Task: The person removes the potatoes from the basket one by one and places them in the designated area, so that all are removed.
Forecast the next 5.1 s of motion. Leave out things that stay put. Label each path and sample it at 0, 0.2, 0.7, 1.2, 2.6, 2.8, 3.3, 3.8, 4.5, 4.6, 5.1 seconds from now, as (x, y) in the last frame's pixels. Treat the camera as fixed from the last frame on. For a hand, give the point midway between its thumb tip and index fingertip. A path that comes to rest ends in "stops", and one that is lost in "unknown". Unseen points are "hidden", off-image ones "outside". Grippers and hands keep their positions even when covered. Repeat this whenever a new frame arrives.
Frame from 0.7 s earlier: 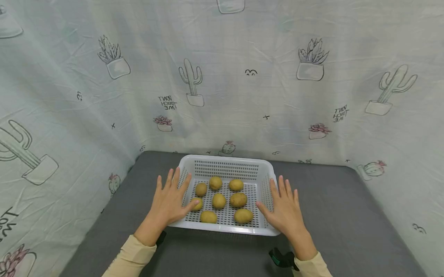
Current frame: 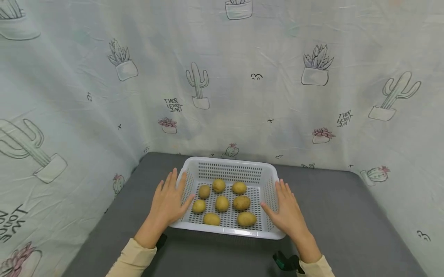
left hand: (186, 185) (179, 182) (171, 189) (172, 190) stops
right hand: (268, 193) (269, 193) (271, 189) (268, 184) (242, 163) (239, 163) (238, 168) (236, 178) (237, 184) stops

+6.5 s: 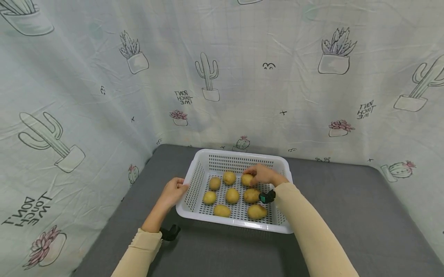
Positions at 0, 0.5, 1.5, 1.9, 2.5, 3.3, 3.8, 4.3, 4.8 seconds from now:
small yellow potato: (248, 179) (246, 176) (246, 166) (253, 164) (277, 163) (309, 176) (311, 186) (308, 194) (305, 194)
right hand: (244, 181) (242, 176) (243, 166) (251, 163) (277, 164) (310, 176) (312, 186) (307, 193) (306, 193)

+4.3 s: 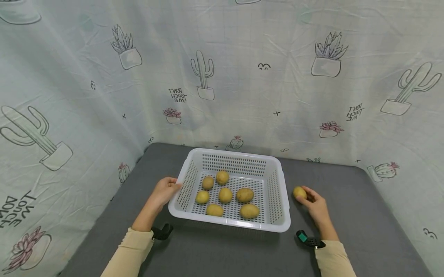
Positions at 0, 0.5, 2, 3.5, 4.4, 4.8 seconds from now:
right hand: (299, 192) (298, 192) (307, 187) (281, 162) (254, 160) (250, 162)

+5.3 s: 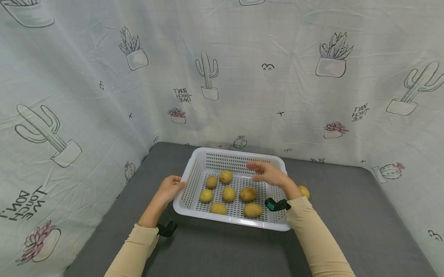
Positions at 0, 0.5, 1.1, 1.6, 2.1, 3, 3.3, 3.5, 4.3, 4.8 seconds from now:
large brownish potato: (248, 195) (248, 195) (248, 195) (248, 194) (248, 195) (248, 190) (247, 187) (247, 184) (251, 167) (260, 160)
right hand: (247, 173) (244, 182) (244, 190) (246, 195) (245, 196) (244, 191) (244, 188) (243, 185) (247, 168) (258, 160)

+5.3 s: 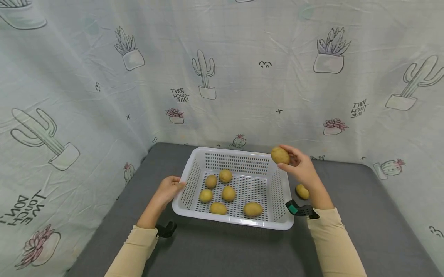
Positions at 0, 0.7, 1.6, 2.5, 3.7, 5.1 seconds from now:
large brownish potato: (280, 155) (303, 167) (317, 186) (321, 190) (320, 190) hidden
right hand: (278, 155) (302, 166) (317, 186) (322, 190) (325, 190) (312, 164)

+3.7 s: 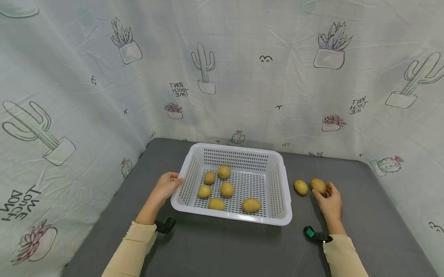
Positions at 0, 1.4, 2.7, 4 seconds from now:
right hand: (323, 187) (311, 161) (252, 164) (248, 201)

